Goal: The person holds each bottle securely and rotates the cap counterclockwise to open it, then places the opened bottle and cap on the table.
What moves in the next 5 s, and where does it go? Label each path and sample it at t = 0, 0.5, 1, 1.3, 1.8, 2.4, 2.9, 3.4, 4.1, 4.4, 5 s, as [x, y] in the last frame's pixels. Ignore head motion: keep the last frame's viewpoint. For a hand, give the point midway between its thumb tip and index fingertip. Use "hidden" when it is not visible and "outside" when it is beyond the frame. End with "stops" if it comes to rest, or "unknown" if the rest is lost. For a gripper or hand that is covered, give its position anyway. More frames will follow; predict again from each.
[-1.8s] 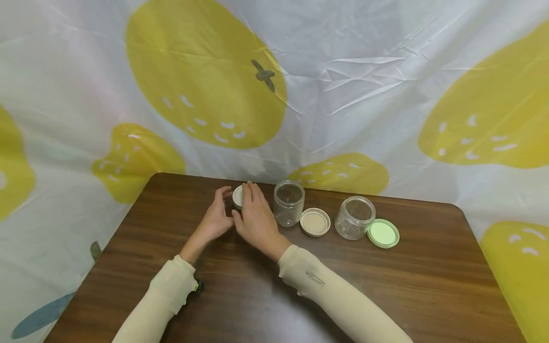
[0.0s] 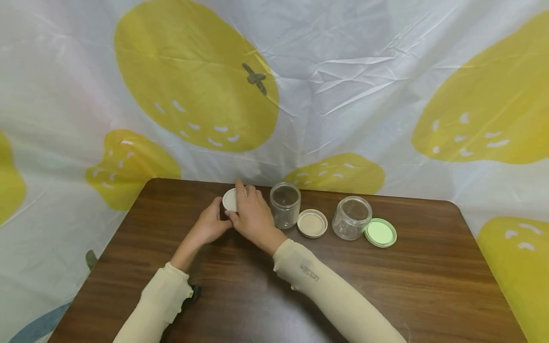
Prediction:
small clear jar: [228, 213] [231, 229] [261, 256] [274, 266] [281, 264] [292, 263] [293, 264] stops
white screw lid: [234, 201] [236, 210] [274, 238] [289, 251] [299, 255] [309, 260] [309, 261] [311, 255] stops
left hand: [236, 208] [244, 215] [272, 236] [288, 248] [299, 251] [309, 257] [310, 261] [312, 254] stops
right hand: [238, 195] [239, 205] [274, 232] [287, 243] [296, 246] [306, 251] [307, 253] [310, 242] [312, 246] stops

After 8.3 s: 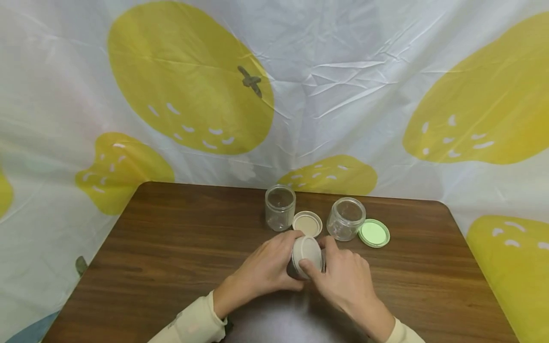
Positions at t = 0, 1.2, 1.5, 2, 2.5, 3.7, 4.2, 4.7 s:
right hand: [312, 249] [306, 253] [305, 253] [308, 247] [310, 259] [302, 250] [301, 251] [313, 253]

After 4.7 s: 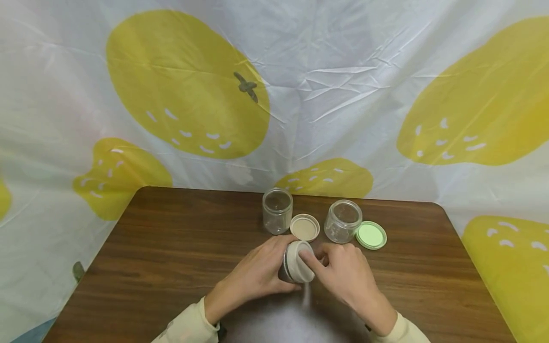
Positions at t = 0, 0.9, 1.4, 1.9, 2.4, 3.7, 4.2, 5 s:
small clear jar: [286, 268] [285, 267] [284, 266] [285, 265] [285, 264] [285, 263] [286, 259] [284, 254]
white screw lid: [301, 261] [300, 260] [300, 258] [301, 259] [303, 259] [302, 258] [304, 256] [312, 262]
left hand: [301, 258] [300, 257] [298, 255] [297, 254] [298, 255] [297, 254] [296, 253] [292, 250]

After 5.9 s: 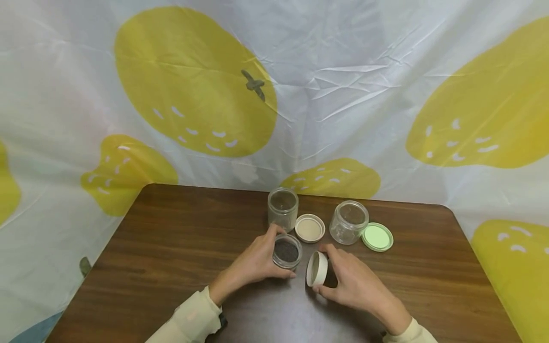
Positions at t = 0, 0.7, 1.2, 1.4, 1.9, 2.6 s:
left hand: [292, 249] [289, 247] [286, 247] [286, 247] [284, 249] [280, 252]

